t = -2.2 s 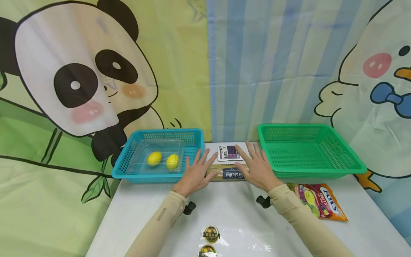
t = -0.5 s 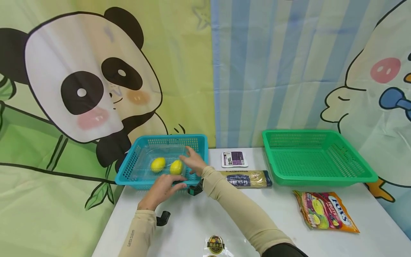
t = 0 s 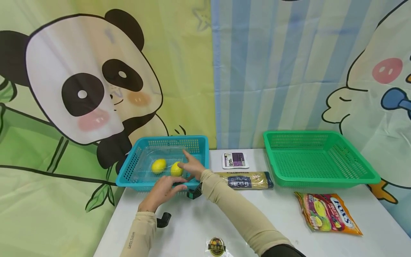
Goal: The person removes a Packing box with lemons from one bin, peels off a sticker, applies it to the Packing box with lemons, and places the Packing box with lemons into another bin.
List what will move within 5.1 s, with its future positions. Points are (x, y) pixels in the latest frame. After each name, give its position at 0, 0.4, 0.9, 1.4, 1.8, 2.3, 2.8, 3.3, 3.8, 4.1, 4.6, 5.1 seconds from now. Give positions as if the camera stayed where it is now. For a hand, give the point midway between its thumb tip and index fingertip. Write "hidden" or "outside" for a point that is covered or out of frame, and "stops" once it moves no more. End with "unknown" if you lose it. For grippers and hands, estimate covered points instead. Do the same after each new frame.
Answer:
clear plastic box with two lemons: (161, 163) (161, 163) (161, 164) (163, 163) (165, 162) (166, 155) (172, 145) (190, 145) (218, 154) (230, 166) (237, 185) (239, 198)
right hand: (178, 157) (178, 158) (179, 158) (184, 157) (186, 155) (189, 147) (197, 135) (217, 135) (246, 147) (260, 160) (268, 182) (270, 196)

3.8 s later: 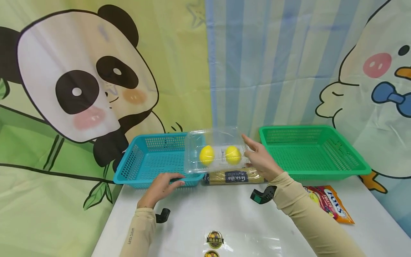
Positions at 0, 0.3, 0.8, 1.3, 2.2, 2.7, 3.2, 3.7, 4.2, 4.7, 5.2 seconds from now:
clear plastic box with two lemons: (215, 150) (227, 161) (234, 180) (237, 192) (240, 197) stops
left hand: (183, 182) (183, 182) (183, 182) (183, 182) (183, 181) (183, 181) (190, 185) (201, 222) (209, 226) (212, 231) (214, 230)
right hand: (243, 142) (256, 155) (264, 175) (266, 189) (271, 196) (272, 196) (279, 193) (236, 238) (234, 242) (230, 243) (215, 249)

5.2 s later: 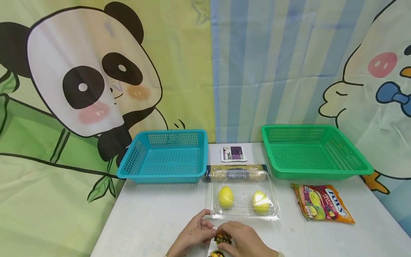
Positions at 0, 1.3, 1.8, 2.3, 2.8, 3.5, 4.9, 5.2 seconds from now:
round black and gold sticker: (222, 237) (237, 218) (237, 198) (234, 185) (238, 186) stops
left hand: (214, 226) (208, 223) (220, 200) (234, 190) (233, 189) (232, 186) (233, 189) (233, 189)
right hand: (215, 243) (236, 213) (241, 195) (233, 192) (241, 183) (244, 186) stops

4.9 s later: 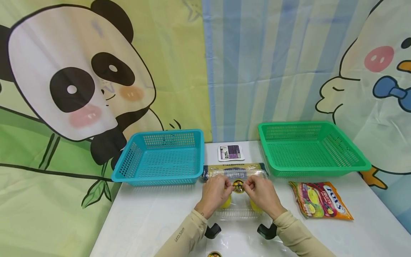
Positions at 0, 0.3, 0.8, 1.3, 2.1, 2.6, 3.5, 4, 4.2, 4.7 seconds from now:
left hand: (231, 190) (231, 190) (230, 190) (229, 189) (233, 182) (235, 191) (232, 191) (229, 187) (221, 184) (216, 187)
right hand: (244, 187) (245, 188) (244, 188) (246, 186) (241, 185) (237, 193) (243, 194) (246, 190) (260, 182) (291, 170)

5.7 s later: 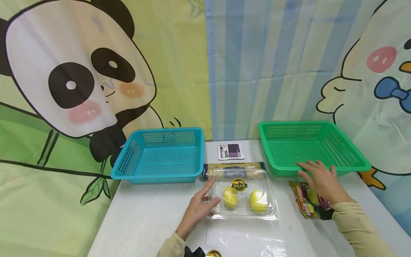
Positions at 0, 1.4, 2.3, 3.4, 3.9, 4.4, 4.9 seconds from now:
clear plastic box with two lemons: (243, 194) (248, 187) (258, 152) (284, 134) (295, 135) (298, 137) (306, 140)
round black and gold sticker: (239, 184) (243, 176) (252, 143) (277, 125) (289, 125) (293, 127) (301, 132)
left hand: (216, 188) (216, 182) (225, 150) (253, 131) (266, 133) (271, 135) (281, 138)

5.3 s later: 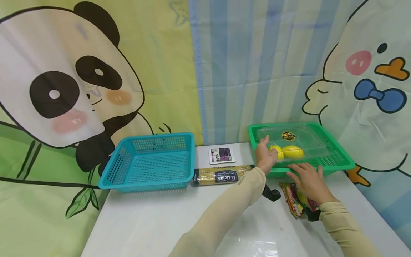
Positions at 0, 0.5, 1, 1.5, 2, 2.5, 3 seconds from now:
round black and gold sticker: (288, 136) (289, 140) (289, 143) stops

